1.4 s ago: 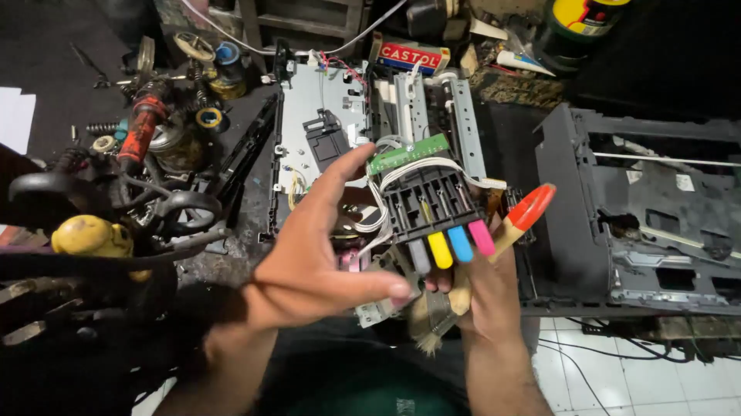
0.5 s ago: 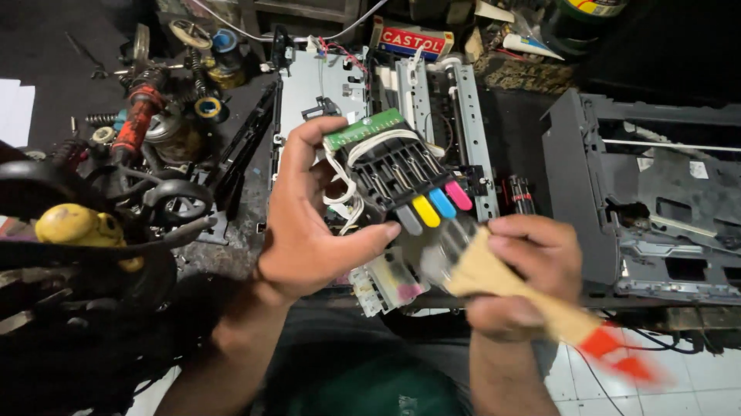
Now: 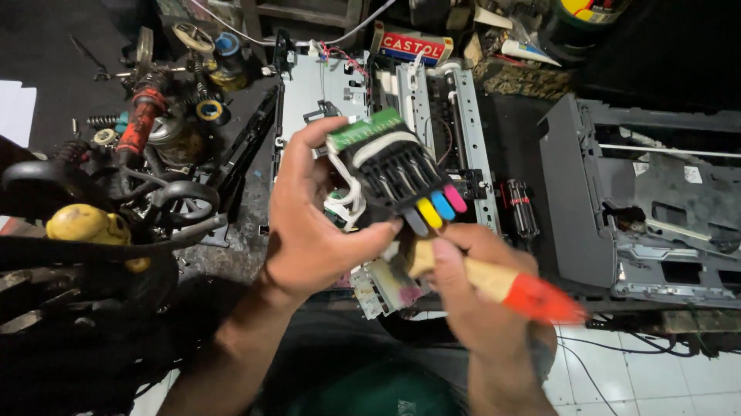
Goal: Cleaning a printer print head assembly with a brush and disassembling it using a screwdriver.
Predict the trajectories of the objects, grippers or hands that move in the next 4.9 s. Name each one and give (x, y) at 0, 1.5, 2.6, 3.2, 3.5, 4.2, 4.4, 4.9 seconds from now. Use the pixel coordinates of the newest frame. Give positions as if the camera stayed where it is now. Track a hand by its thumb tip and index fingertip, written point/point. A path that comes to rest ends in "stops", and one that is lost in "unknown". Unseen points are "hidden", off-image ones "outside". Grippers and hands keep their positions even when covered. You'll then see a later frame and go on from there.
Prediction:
black print head assembly with colored tabs: (394, 176) (427, 201) (435, 215) (426, 211) (421, 207) (384, 180) (404, 198) (399, 191)
wooden paintbrush with red tip: (469, 273) (486, 279) (498, 303) (499, 290) (487, 301) (501, 336) (483, 323) (522, 322)
left hand: (391, 210)/(345, 124) (419, 230)/(383, 170) (432, 255)/(393, 175) (428, 248)/(384, 158) (416, 244)/(375, 154) (377, 228)/(338, 138) (397, 240)/(357, 147) (389, 230)/(348, 130)
right hand: (439, 244)/(437, 243) (449, 272)/(461, 249) (467, 296)/(472, 275) (475, 269)/(469, 271) (460, 292)/(465, 269) (495, 358)/(501, 310) (456, 317)/(463, 285) (511, 319)/(500, 294)

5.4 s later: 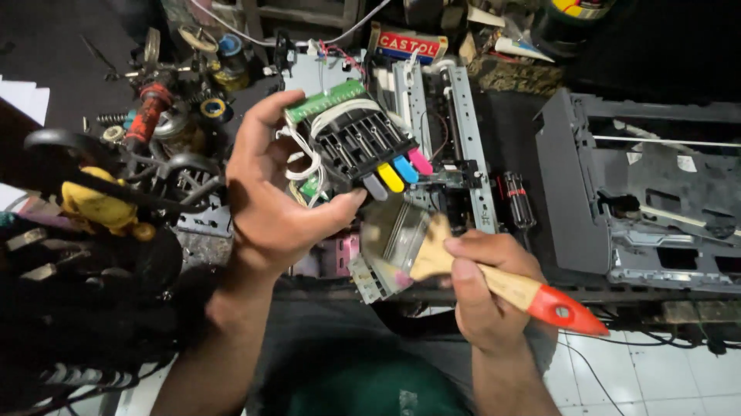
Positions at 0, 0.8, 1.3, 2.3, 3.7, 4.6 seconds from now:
black print head assembly with colored tabs: (353, 141) (331, 149) (355, 159) (318, 156) (378, 174) (406, 194)
wooden paintbrush with red tip: (475, 268) (445, 269) (470, 282) (570, 267) (470, 298) (444, 297)
left hand: (356, 182)/(302, 93) (337, 191)/(270, 111) (344, 196)/(308, 115) (306, 202)/(271, 109) (367, 208)/(332, 120) (385, 226)/(361, 130)
right hand: (463, 262)/(451, 249) (428, 279)/(431, 252) (451, 285)/(455, 259) (575, 282)/(576, 251) (473, 312)/(451, 285) (433, 290)/(422, 262)

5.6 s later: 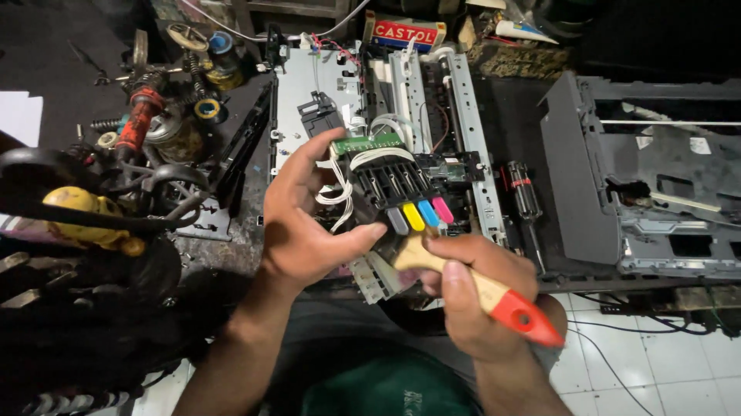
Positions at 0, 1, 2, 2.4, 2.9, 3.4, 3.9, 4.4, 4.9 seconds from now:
black print head assembly with colored tabs: (389, 185) (388, 193) (372, 180) (390, 195) (399, 192) (391, 194) (404, 216) (394, 207) (359, 186)
wooden paintbrush with red tip: (454, 272) (450, 268) (500, 293) (463, 256) (481, 285) (469, 278) (479, 305) (469, 285) (469, 310)
left hand: (380, 220)/(339, 131) (382, 225)/(336, 134) (363, 218)/(315, 136) (385, 227)/(333, 134) (389, 231)/(336, 137) (385, 230)/(331, 139) (398, 252)/(343, 157) (383, 241)/(337, 153) (349, 222)/(301, 143)
right hand: (450, 264)/(429, 249) (441, 251)/(423, 253) (487, 294)/(487, 267) (423, 256)/(438, 268) (449, 274)/(459, 258) (446, 255)/(444, 291) (456, 290)/(459, 323) (446, 271)/(436, 282) (435, 305)/(446, 269)

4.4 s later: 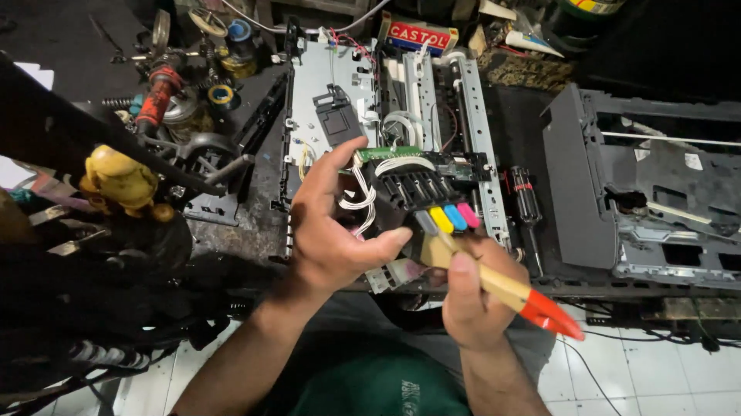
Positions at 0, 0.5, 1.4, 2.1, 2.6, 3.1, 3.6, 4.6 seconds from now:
black print head assembly with colored tabs: (415, 194) (383, 170) (359, 174) (360, 185) (391, 175) (423, 196) (414, 192) (422, 184)
wooden paintbrush with red tip: (480, 275) (484, 297) (581, 202) (503, 126) stops
left hand: (402, 226)/(362, 139) (372, 205)/(330, 126) (342, 217)/(325, 125) (333, 232)/(332, 122) (358, 223)/(354, 99) (384, 213)/(400, 118) (377, 205)/(401, 117) (430, 235)/(352, 126)
right hand: (460, 259)/(447, 271) (452, 288)/(462, 256) (575, 186)/(581, 178) (532, 113)/(563, 71) (427, 248)/(508, 156) (440, 247)/(506, 170) (434, 237)/(486, 175) (454, 171)/(555, 134)

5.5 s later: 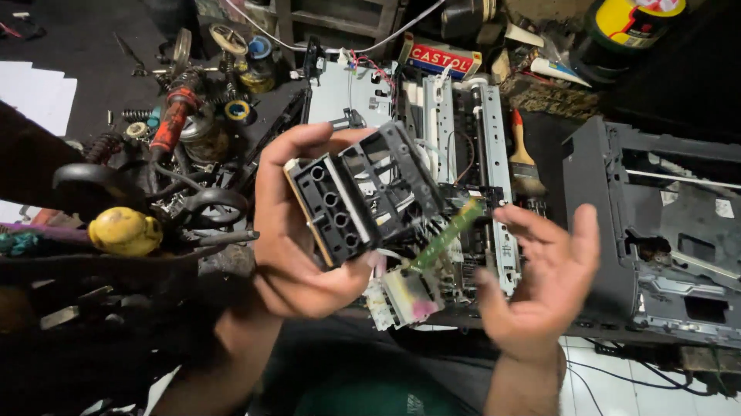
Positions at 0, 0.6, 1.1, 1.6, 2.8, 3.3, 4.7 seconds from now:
black print head assembly with colored tabs: (365, 194) (373, 248) (343, 272) (335, 283) (351, 270) (356, 272) (358, 270)
translucent white ink-stained plastic part: (404, 297) (404, 297) (404, 297) (425, 270) (440, 235) (441, 236) (438, 247)
left hand: (372, 247)/(325, 128) (346, 273)/(348, 175) (270, 320)/(323, 220) (323, 321)/(332, 212) (345, 306)/(321, 193) (344, 308)/(323, 192) (357, 310)/(353, 193)
right hand: (478, 263)/(584, 207) (440, 335)/(459, 239) (403, 331)/(407, 243) (430, 304)/(420, 214) (464, 253)/(442, 192) (469, 261)/(440, 196) (425, 270)/(442, 191)

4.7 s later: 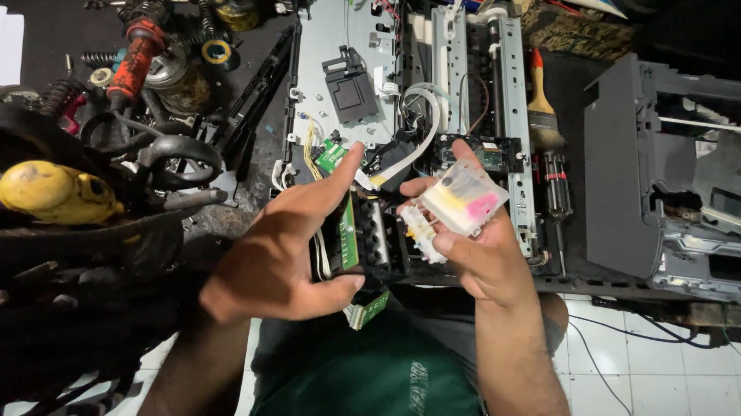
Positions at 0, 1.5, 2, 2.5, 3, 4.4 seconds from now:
black print head assembly with colored tabs: (361, 237) (373, 223) (378, 218) (376, 209) (373, 212) (366, 218)
translucent white ink-stained plastic part: (453, 209) (429, 198) (436, 196) (430, 181) (430, 181) (406, 164)
left hand: (361, 281)/(354, 147) (376, 240)/(370, 128) (375, 238)/(368, 124) (370, 221)/(362, 117) (365, 216)/(374, 128) (367, 284)/(365, 277)
right hand: (438, 236)/(457, 145) (417, 249)/(464, 114) (422, 246)/(468, 126) (408, 247)/(417, 201) (364, 273)/(416, 198) (369, 264)/(423, 205)

